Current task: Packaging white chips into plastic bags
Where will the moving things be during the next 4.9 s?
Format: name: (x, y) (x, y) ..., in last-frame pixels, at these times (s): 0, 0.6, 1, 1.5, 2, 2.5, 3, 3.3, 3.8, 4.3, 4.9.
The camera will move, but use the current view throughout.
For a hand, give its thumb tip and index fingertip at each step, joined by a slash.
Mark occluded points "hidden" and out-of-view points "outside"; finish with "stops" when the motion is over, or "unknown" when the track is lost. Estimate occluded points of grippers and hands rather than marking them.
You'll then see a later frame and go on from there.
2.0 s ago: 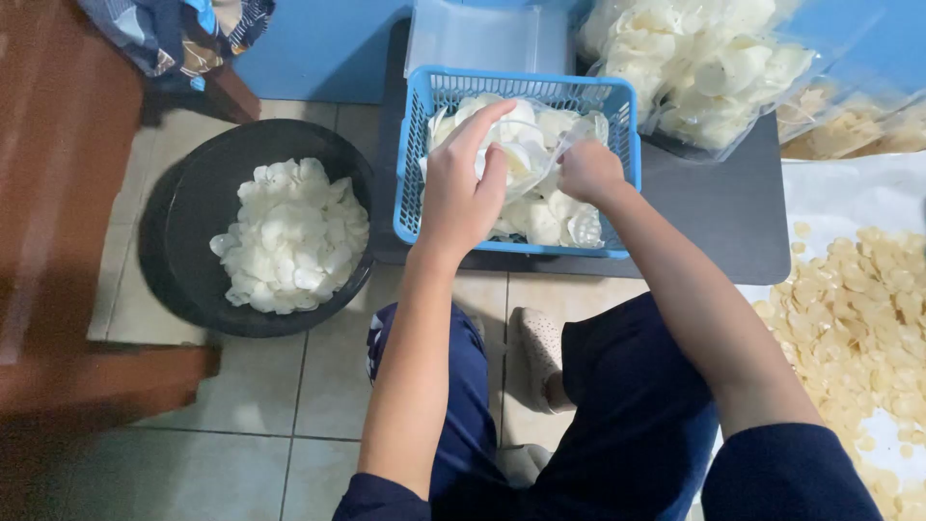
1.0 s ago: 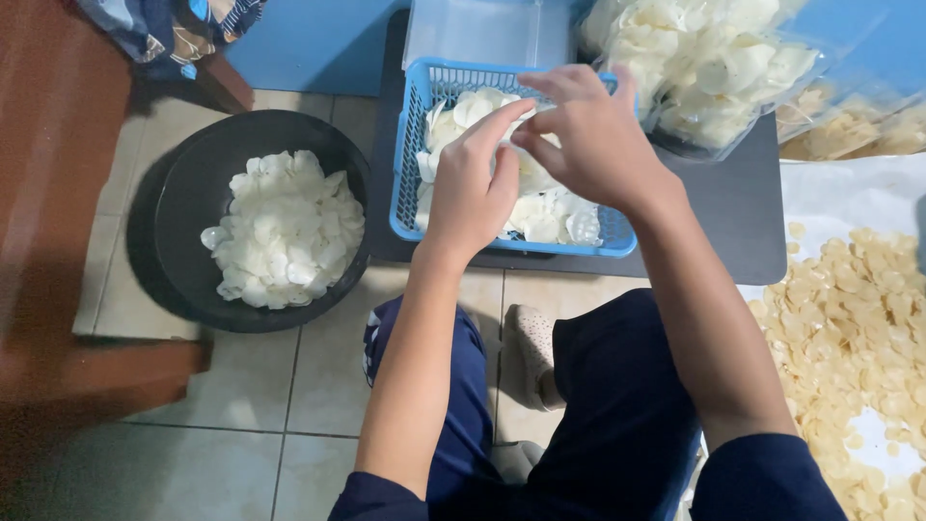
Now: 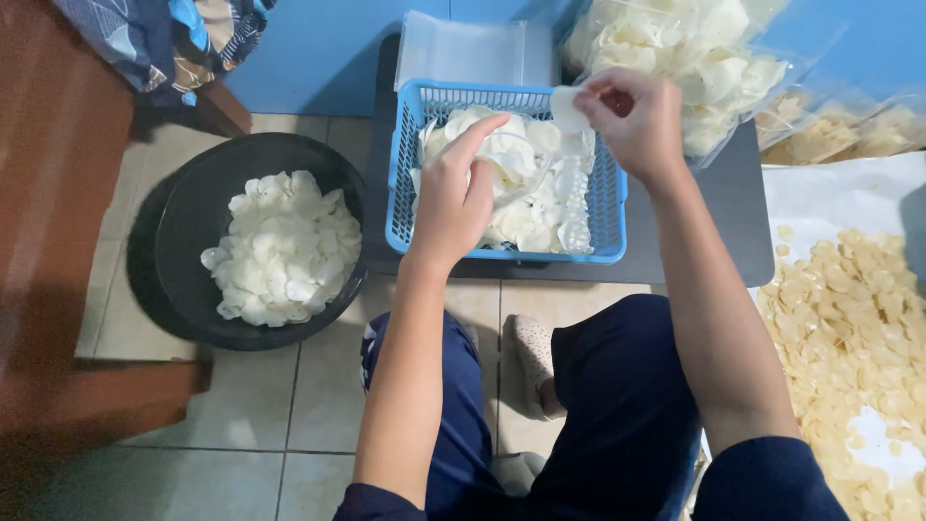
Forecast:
clear plastic bag of white chips: (512, 156) (507, 156) (508, 159) (514, 161) (508, 159) (512, 164) (498, 162) (500, 161) (501, 155) (526, 119) (502, 125)
left hand: (480, 169)/(506, 120) (486, 170)/(511, 124) (485, 173)/(515, 124) (483, 157)/(507, 116) (479, 174)/(502, 124) (487, 175)/(510, 123) (481, 172)/(507, 124) (485, 171)/(507, 124) (450, 155)/(464, 88) (537, 193)/(507, 139) (529, 184)/(493, 118)
right hand: (580, 101)/(583, 97) (508, 161)/(521, 159) (515, 161)/(517, 159) (559, 166)/(574, 159) (579, 168)/(570, 152) (527, 174)/(529, 173) (521, 188)/(510, 185) (519, 184)/(520, 188) (533, 214)/(516, 72) (578, 131)/(548, 61) (561, 186)/(532, 75)

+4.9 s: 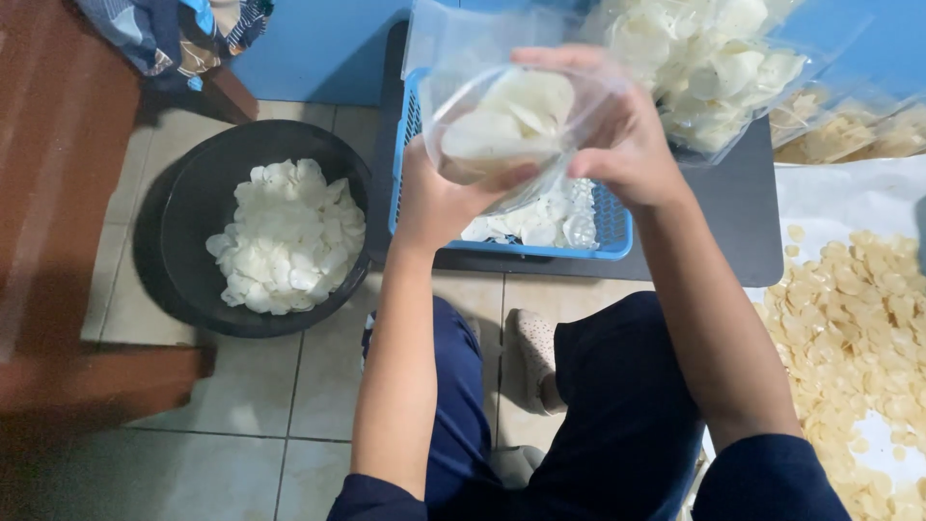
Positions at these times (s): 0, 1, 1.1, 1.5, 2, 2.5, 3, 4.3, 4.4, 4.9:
clear plastic bag of white chips: (509, 113) (501, 100) (538, 82) (529, 98) (473, 127) (484, 125) (506, 111) (513, 109) (498, 114) (507, 112)
left hand: (535, 174)/(500, 106) (524, 189)/(466, 90) (455, 172)/(389, 25) (541, 187)/(494, 110) (497, 166)/(456, 72) (501, 182)/(436, 52) (460, 131)/(463, 64) (465, 112)/(477, 80) (430, 108)/(452, 78) (565, 185)/(483, 61)
right hand: (568, 177)/(542, 62) (493, 225)/(488, 147) (507, 203)/(519, 123) (507, 219)/(503, 149) (513, 221)/(500, 138) (560, 108)/(531, 97) (570, 98)/(542, 86) (556, 97)/(539, 75) (574, 95)/(557, 86) (575, 101)/(554, 95)

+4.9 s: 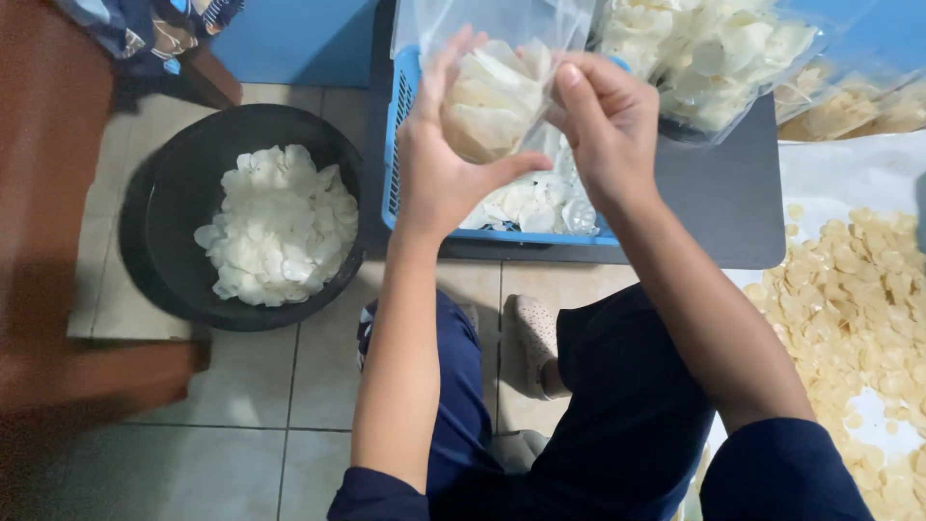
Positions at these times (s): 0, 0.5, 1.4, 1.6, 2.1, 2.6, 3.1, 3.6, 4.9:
clear plastic bag of white chips: (495, 90) (478, 97) (527, 160) (527, 166) (523, 169) (522, 170) (526, 168) (532, 166) (522, 170)
left hand: (558, 165)/(467, 34) (527, 145)/(462, 53) (538, 205)/(529, 155) (534, 213)/(532, 150) (537, 226)/(534, 156) (534, 217)/(530, 157) (535, 215)/(528, 158) (530, 218)/(535, 158) (516, 219)/(507, 159)
right hand: (566, 75)/(544, 69) (562, 77)/(544, 87) (543, 190)/(522, 160) (544, 205)/(551, 173) (546, 204)/(525, 176) (546, 213)/(534, 196) (529, 198)/(524, 167) (542, 211)/(528, 178) (568, 139)/(582, 133)

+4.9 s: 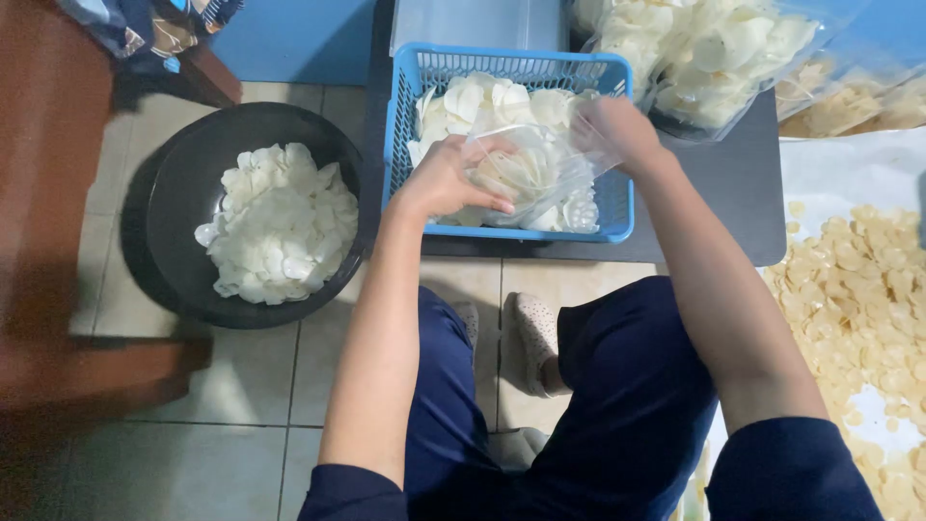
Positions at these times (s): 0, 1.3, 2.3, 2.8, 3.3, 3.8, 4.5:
clear plastic bag of white chips: (527, 168) (527, 182) (515, 179) (504, 157) (500, 156) (517, 156) (529, 176)
left hand: (520, 217)/(511, 157) (523, 225)/(515, 176) (527, 223)/(517, 179) (494, 204)/(492, 139) (493, 206)/(494, 142) (507, 210)/(508, 146) (515, 225)/(518, 168)
right hand: (572, 137)/(587, 131) (533, 163)/(504, 160) (520, 177)/(493, 191) (559, 160)/(563, 154) (565, 163)/(567, 153) (567, 117)/(560, 102) (526, 138)/(535, 151)

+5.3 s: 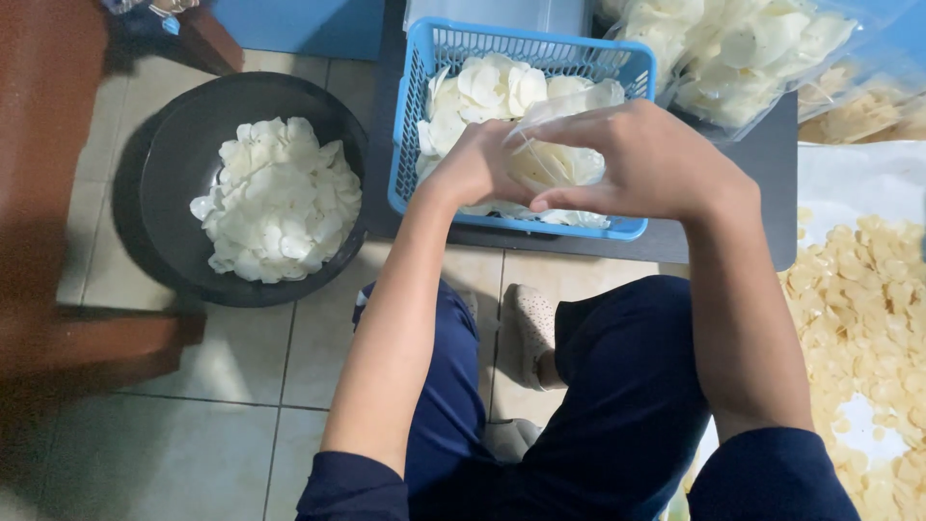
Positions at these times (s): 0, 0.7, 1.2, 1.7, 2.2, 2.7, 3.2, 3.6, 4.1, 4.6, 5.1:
clear plastic bag of white chips: (557, 156) (540, 157) (525, 128) (512, 116) (522, 117) (533, 131) (531, 120) (531, 128) (499, 82) (492, 75) (481, 65)
left hand: (534, 206)/(533, 155) (525, 197)/(528, 159) (513, 180)/(509, 119) (506, 170)/(499, 102) (514, 174)/(507, 106) (528, 185)/(511, 120) (523, 178)/(524, 99) (518, 179)/(520, 117) (503, 135)/(489, 60) (500, 126)/(478, 51) (495, 113)/(467, 43)
right hand: (537, 209)/(530, 136) (527, 200)/(512, 151) (595, 139)/(592, 124) (583, 187)/(589, 159) (617, 87)/(619, 78) (551, 91)/(554, 68) (653, 24)/(642, 16) (654, 21)/(567, 31) (523, 194)/(523, 153) (573, 145)/(579, 127) (499, 171)/(501, 160)

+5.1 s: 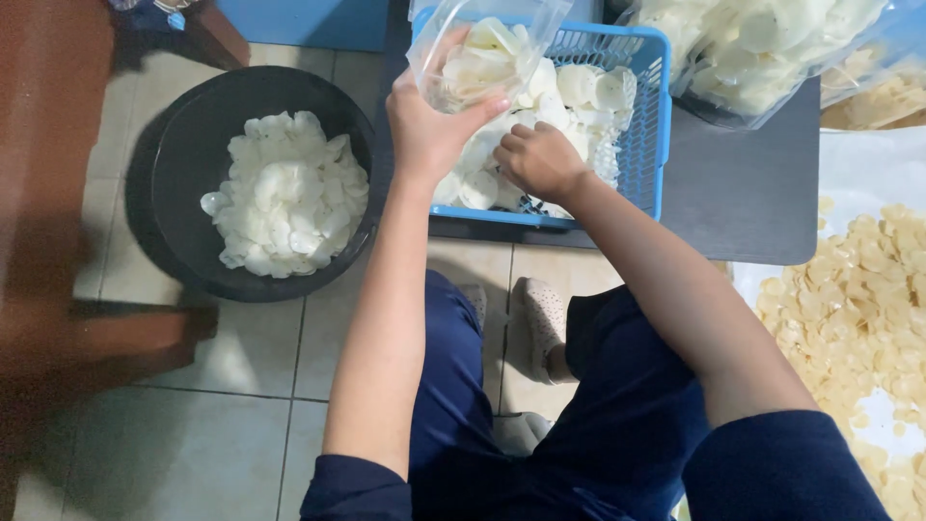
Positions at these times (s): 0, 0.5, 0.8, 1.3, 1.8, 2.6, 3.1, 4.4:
clear plastic bag of white chips: (485, 58) (488, 51) (528, 75) (557, 120) (557, 127) (538, 125) (506, 81) (510, 77)
small bunch of white chips: hidden (548, 129) (663, 7) (579, 90) hidden hidden hidden hidden
left hand: (499, 106)/(470, 35) (501, 106)/(469, 33) (532, 139)/(513, 62) (547, 184)/(550, 109) (542, 190)/(548, 116) (535, 189)/(542, 129) (505, 136)/(488, 76) (510, 136)/(488, 68)
right hand: (506, 166)/(508, 155) (555, 130)/(552, 116) outside (592, 95)/(594, 83) (588, 86)/(575, 91) (530, 167)/(532, 128) (607, 62)/(606, 83) (516, 210)/(507, 178)

